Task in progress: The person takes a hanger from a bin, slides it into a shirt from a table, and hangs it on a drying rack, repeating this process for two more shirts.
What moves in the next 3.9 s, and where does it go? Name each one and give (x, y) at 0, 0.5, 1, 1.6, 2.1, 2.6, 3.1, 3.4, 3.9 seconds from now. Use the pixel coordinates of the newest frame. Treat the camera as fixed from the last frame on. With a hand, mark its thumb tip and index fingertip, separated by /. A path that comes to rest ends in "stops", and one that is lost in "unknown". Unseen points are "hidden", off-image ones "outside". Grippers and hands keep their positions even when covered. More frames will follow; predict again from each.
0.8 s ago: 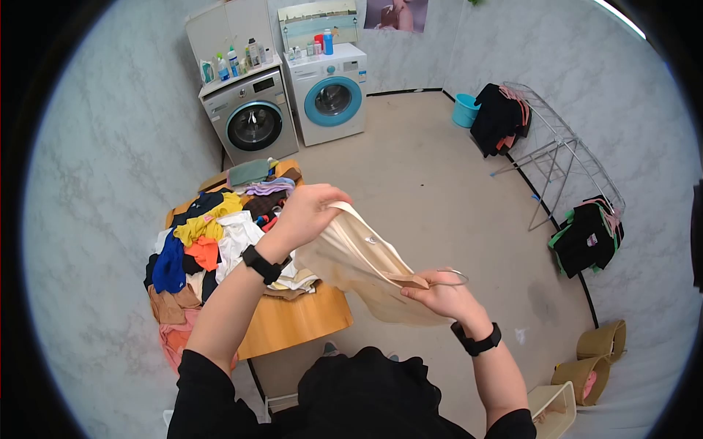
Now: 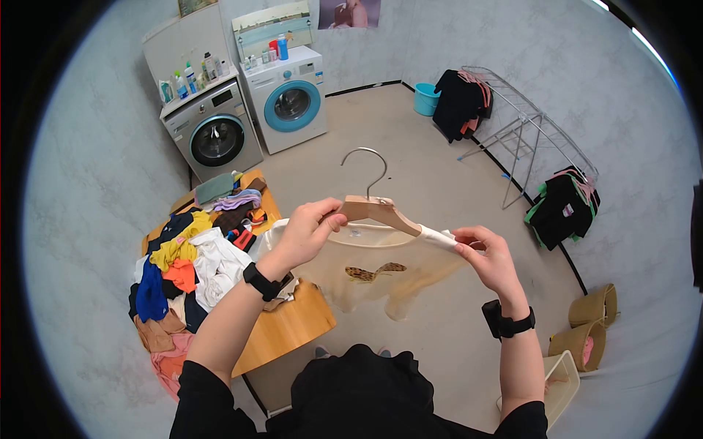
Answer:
cream shirt with leopard-print motif: (377, 267) (406, 261) (463, 254) (481, 194) (515, 171) (548, 172) (554, 174) stops
wooden hanger with metal hook: (369, 207) (392, 203) (450, 199) (491, 171) (530, 162) (557, 163) (565, 170) (566, 177) (555, 178)
left hand: (342, 219)/(345, 214) (384, 206)/(381, 202) (444, 201)/(439, 197) (487, 168)/(479, 167) (489, 142)/(492, 140) (556, 168)/(555, 169) (565, 175)/(564, 177) (565, 180)/(563, 182) (555, 179)/(554, 180)
right hand: (456, 247)/(455, 237) (482, 255)/(489, 250) (535, 263)/(539, 259) (514, 198)/(516, 192) (544, 181)/(546, 182) (558, 180)/(561, 179) (560, 177)/(565, 178) (562, 178)/(566, 179) (551, 178)/(554, 180)

